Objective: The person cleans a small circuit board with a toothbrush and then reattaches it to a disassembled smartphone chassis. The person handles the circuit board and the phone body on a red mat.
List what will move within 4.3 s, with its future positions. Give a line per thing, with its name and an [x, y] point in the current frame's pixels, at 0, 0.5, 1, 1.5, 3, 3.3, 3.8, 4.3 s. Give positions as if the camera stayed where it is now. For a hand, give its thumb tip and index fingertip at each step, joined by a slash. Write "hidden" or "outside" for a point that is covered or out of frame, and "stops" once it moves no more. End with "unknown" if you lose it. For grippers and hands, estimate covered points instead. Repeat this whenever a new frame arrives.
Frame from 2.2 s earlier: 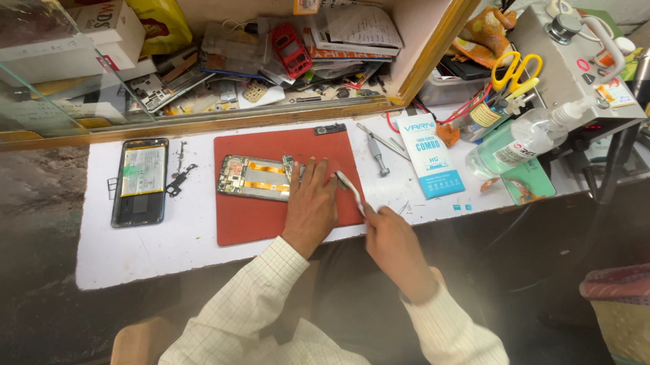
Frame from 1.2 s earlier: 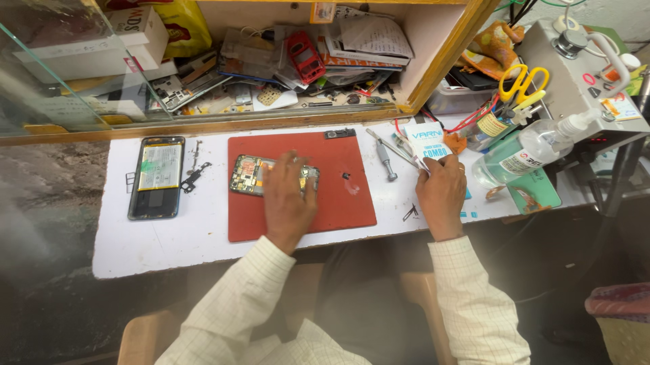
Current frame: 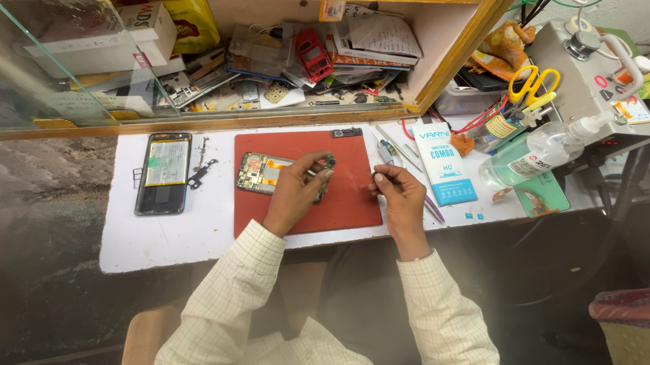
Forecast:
small green circuit board: [326, 164] [332, 172] [328, 173] [322, 181] [322, 186] [324, 188] [324, 188] [318, 183]
tiny black phone component: [374, 175] [356, 179] [352, 180] [349, 182] [332, 175] [332, 174] [331, 173] [337, 176]
left hand: [330, 175]/[330, 156] [330, 180]/[334, 154] [324, 178]/[328, 157] [321, 176]/[319, 162] [322, 176]/[324, 169] [327, 179]/[325, 171] [326, 179]/[324, 169] [320, 171]/[318, 159]
right hand: [377, 177]/[377, 169] [362, 180]/[359, 172] [356, 181]/[354, 171] [355, 182]/[352, 176] [338, 173]/[340, 156] [338, 172]/[343, 158] [337, 175]/[336, 168] [343, 175]/[340, 167]

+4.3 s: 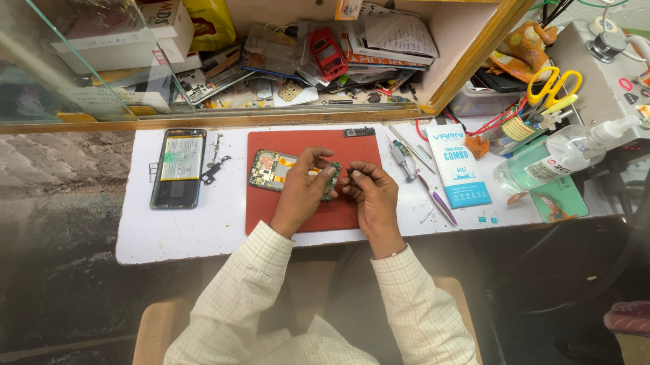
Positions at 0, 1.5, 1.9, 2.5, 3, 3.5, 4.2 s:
left hand: [333, 169]/[331, 156] [339, 175]/[340, 167] stops
right hand: [356, 173]/[353, 165] [352, 172]/[344, 171] [361, 164]/[348, 169] [351, 176]/[348, 173] stops

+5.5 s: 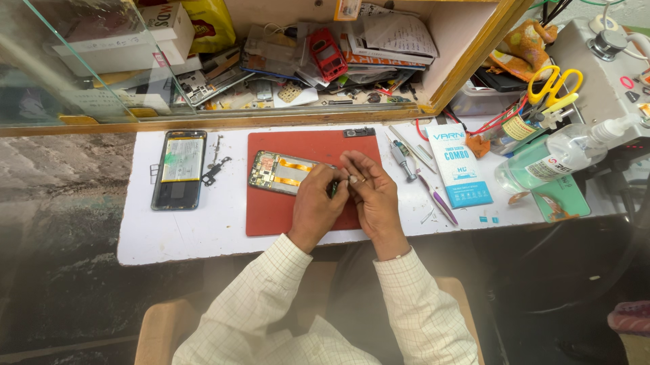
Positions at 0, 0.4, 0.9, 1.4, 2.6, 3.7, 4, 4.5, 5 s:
right hand: [352, 180]/[354, 156] [352, 177]/[349, 173] [358, 174]/[354, 173] [359, 173]/[352, 173] [349, 184]/[342, 177] [362, 179]/[357, 176] stops

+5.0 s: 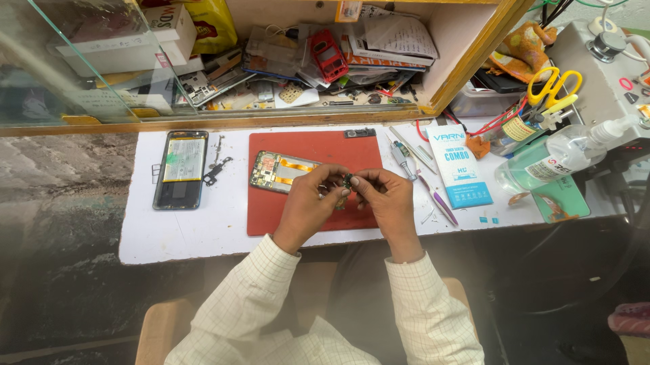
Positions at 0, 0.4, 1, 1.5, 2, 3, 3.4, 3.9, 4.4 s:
left hand: [347, 189]/[346, 173] [343, 180]/[343, 177] [341, 178]/[342, 177] [345, 183]/[346, 181] [338, 177]/[338, 174] stops
right hand: [355, 180]/[353, 176] [353, 182]/[350, 178] [357, 183]/[352, 182] [357, 184]/[357, 180] [362, 183]/[360, 177] [344, 192]/[343, 185] [345, 193]/[345, 184] [345, 194]/[343, 186] [354, 194]/[348, 190]

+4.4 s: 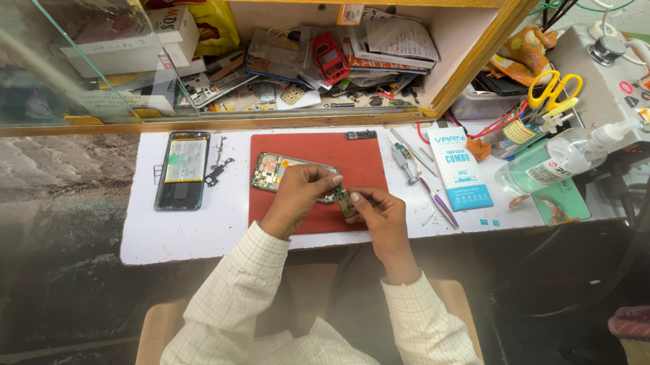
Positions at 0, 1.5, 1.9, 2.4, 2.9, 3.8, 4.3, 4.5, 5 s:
purple and white toothbrush: [430, 191] [430, 191] [430, 191] [422, 172] [409, 174] [388, 197] [381, 194] [385, 210] [384, 193]
small green circuit board: [344, 201] [315, 182] [308, 171] [301, 165] [306, 178] stops
left hand: [338, 177]/[338, 182] [312, 182]/[313, 187] [312, 174]/[310, 170] [305, 169]/[293, 157] [341, 199]/[339, 191] [367, 208]/[361, 183] stops
right hand: [353, 196]/[348, 192] [407, 144]/[402, 139] [409, 138]/[400, 139] [404, 140]/[406, 140] [399, 177]/[400, 170] [395, 217]/[391, 200] [385, 215]/[383, 200] [391, 237]/[389, 220] [392, 214]/[388, 201]

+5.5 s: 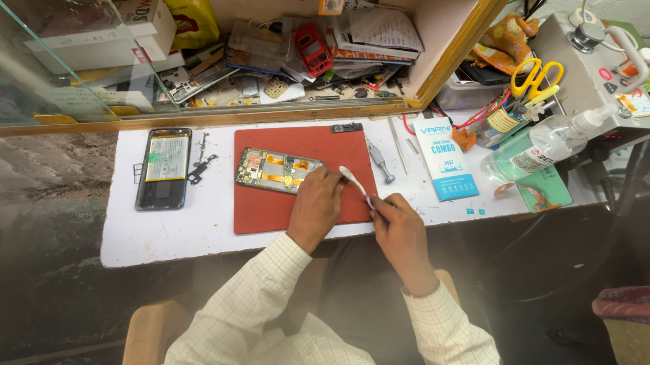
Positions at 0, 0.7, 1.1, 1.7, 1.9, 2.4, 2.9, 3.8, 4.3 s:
purple and white toothbrush: [364, 194] [357, 187] [410, 162] stops
open smartphone chassis with orange flex cables: [279, 171] [279, 171] [279, 171] [279, 171] [281, 174] [279, 182] [276, 190] stops
tiny black phone component: hidden hidden [343, 168] [344, 171] [342, 174] hidden hidden hidden [352, 186]
left hand: [341, 188]/[340, 182] [330, 201]/[336, 188] [338, 201]/[340, 190] [269, 167]/[276, 141] [276, 167]/[274, 145] [276, 174]/[273, 163] [272, 180]/[262, 171] [277, 177]/[276, 162] [278, 178]/[277, 167]
right hand: [374, 211]/[373, 195] [370, 203]/[365, 190] [415, 169]/[415, 157] [348, 180]/[348, 167] [343, 176]/[344, 167] [344, 176]/[346, 175] [340, 191]/[339, 180] [359, 184]/[357, 176] [359, 187]/[358, 180]

